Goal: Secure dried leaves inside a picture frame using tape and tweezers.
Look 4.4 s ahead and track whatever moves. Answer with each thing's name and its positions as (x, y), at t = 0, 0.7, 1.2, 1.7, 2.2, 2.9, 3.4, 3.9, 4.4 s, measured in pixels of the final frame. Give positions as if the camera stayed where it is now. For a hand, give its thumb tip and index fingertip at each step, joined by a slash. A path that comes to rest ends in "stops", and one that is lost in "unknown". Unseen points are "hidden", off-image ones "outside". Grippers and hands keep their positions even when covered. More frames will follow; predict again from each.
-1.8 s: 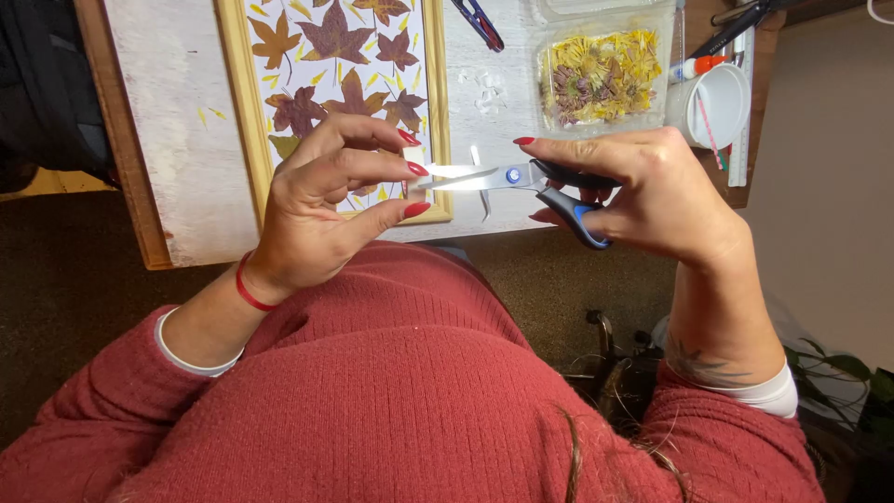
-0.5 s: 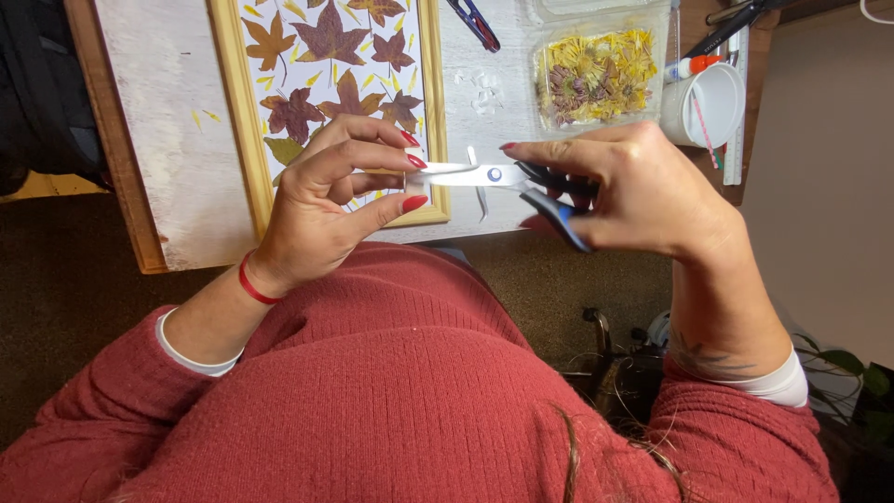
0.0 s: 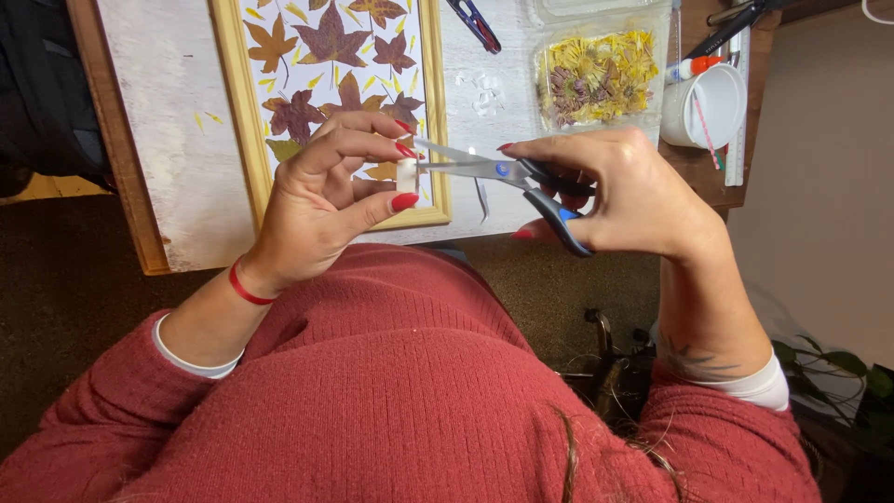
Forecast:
blue and black scissors: (517, 176) (544, 184) stops
roll of cream tape: (407, 170) (191, 168) (180, 165) stops
small piece of tape: hidden hidden hidden (360, 134) (397, 145) (397, 143) (397, 140) stops
left hand: (402, 202)/(398, 157) (200, 182)/(185, 159) (197, 157)/(181, 132) (349, 155)/(354, 134) (384, 166)/(391, 147) (386, 163)/(389, 141) (385, 159)/(387, 137) (383, 158)/(384, 139) (376, 156)/(381, 137)
right hand: (530, 226)/(513, 146) (547, 221)/(561, 170) (557, 211)/(570, 169) (442, 184)/(454, 172) (426, 162)/(441, 162) (424, 157)/(432, 152) (421, 154)/(432, 155) stops

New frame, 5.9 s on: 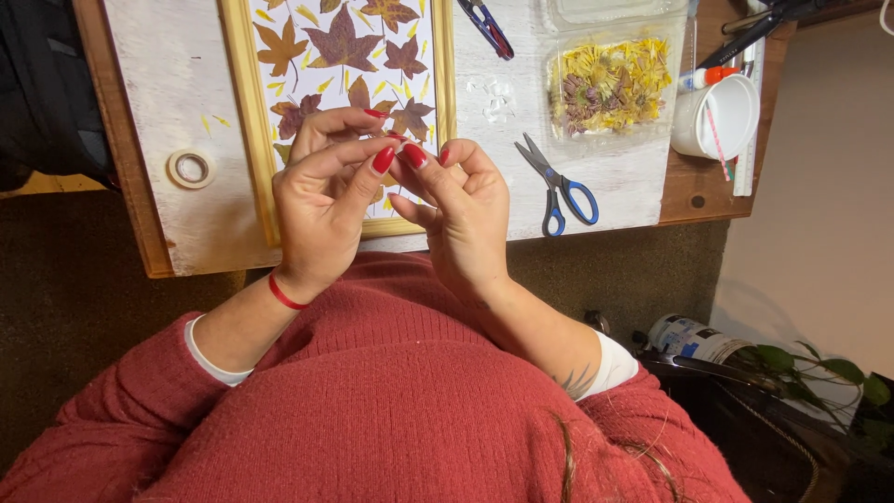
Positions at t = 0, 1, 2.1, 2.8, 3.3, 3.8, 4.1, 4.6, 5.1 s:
small piece of tape: (401, 142) (404, 143) (405, 155) (406, 166) (403, 165) (409, 171) stops
left hand: (385, 160)/(392, 142) (385, 161)/(393, 142) (375, 163)/(392, 158) (380, 169)/(396, 165) (380, 169)/(398, 167) (384, 174)/(399, 170) (385, 173)/(400, 167) (383, 169)/(397, 161) (385, 172)/(397, 172)
right hand: (425, 157)/(441, 159) (427, 153)/(445, 155) (417, 172)/(428, 160) (422, 172)/(425, 163) (421, 174)/(423, 167) (425, 174)/(413, 174) (428, 174)/(412, 179) (419, 187)/(422, 177) (425, 179)/(427, 173)

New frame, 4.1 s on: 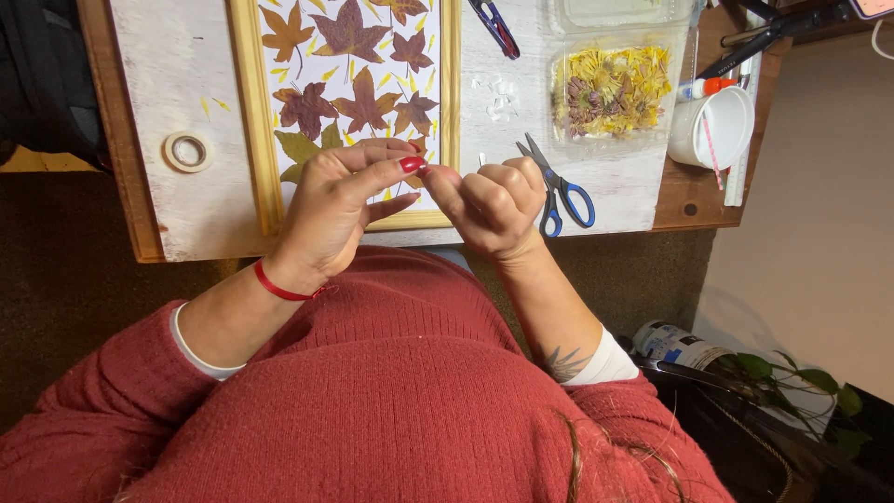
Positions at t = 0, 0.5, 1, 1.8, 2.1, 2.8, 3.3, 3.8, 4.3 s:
curved metal tweezers: (482, 158) (482, 158) (482, 158) (482, 158) (482, 158) (487, 177) (500, 167) (476, 172) (476, 179)
small piece of tape: (423, 165) (421, 164) (424, 164) (423, 164) (420, 168) (401, 134) (403, 136) (412, 144) (415, 147)
left hand: (397, 163)/(412, 158) (395, 159)/(409, 152) (397, 162)/(409, 163) (383, 154)/(410, 159) (396, 162)/(414, 161) (359, 125)/(386, 130) (363, 133)/(389, 134) (363, 137)/(397, 145) (365, 140)/(398, 145)
right hand: (440, 166)/(425, 171) (430, 180)/(435, 168) (437, 172)/(441, 165) (435, 168)/(441, 164) (433, 174)/(435, 166) (498, 192)/(514, 182) (502, 184)/(512, 180) (455, 161)/(468, 152) (456, 165)/(465, 159)

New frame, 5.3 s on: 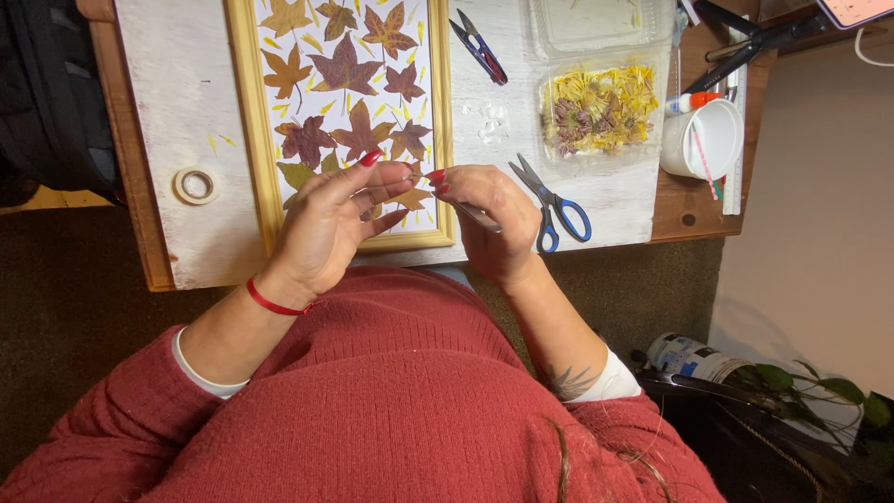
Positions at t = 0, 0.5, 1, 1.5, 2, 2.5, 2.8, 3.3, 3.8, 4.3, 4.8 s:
curved metal tweezers: (464, 205) (465, 206) (464, 204) (462, 169) (470, 177) (464, 180) (458, 177) (463, 175) (457, 185) (450, 187) (437, 184)
small piece of tape: (412, 173) (414, 175) (418, 179) (406, 170) (403, 167) (404, 168) (402, 168) (409, 169) (409, 169) (407, 172) (393, 166)
left hand: (362, 166)/(396, 173) (363, 167)/(398, 175) (359, 163)/(399, 175) (385, 175)/(395, 165) (392, 176)/(393, 165) (395, 179)/(395, 166) (395, 179)/(394, 165) (397, 185)/(397, 162) (395, 189)/(398, 167) (394, 186)/(398, 167) (385, 168)/(382, 163)
right hand: (446, 187)/(455, 187) (448, 187)/(458, 188) (450, 187)/(460, 186) (433, 184)/(413, 189) (423, 182)/(407, 181) (421, 179)/(404, 178) (422, 177)/(406, 182) (425, 179)/(411, 177) (422, 180)/(413, 174) (421, 179)/(414, 181) (406, 180)/(404, 199)

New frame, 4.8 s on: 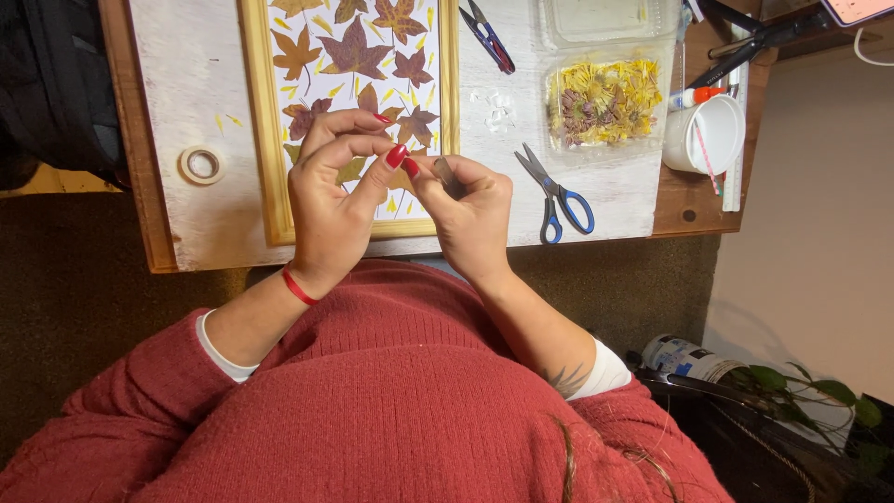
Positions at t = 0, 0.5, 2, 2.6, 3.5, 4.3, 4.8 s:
right hand: (416, 170)/(414, 189) (414, 167)/(406, 175) (414, 171)/(403, 166) (415, 167)/(404, 165) (414, 182)/(404, 168) (417, 173)/(405, 161) (418, 163)/(408, 158)

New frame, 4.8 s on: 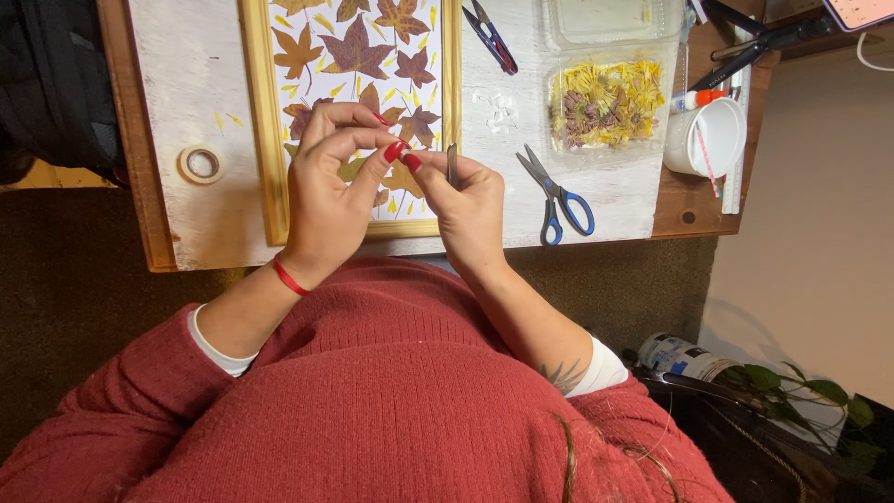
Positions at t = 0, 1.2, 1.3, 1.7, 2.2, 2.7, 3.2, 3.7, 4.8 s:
curved metal tweezers: (453, 166) (534, 154) (530, 159) (482, 182) (466, 178) (462, 176) (496, 173) (455, 172) (503, 168)
left hand: (391, 151)/(392, 142) (354, 201)/(356, 159) (367, 224)/(373, 185) (422, 270)/(439, 228) (427, 275)/(446, 233) (427, 273)/(445, 232) (417, 266)/(425, 220) (429, 278)/(444, 228) (421, 270)/(426, 225)
right hand: (419, 162)/(409, 157) (551, 118)/(525, 138) (548, 140)/(522, 161) (477, 190)/(475, 182) (460, 183)/(467, 167) (455, 182)/(462, 172) (492, 178)/(495, 168) (449, 179)/(458, 161) (496, 177)/(501, 169)

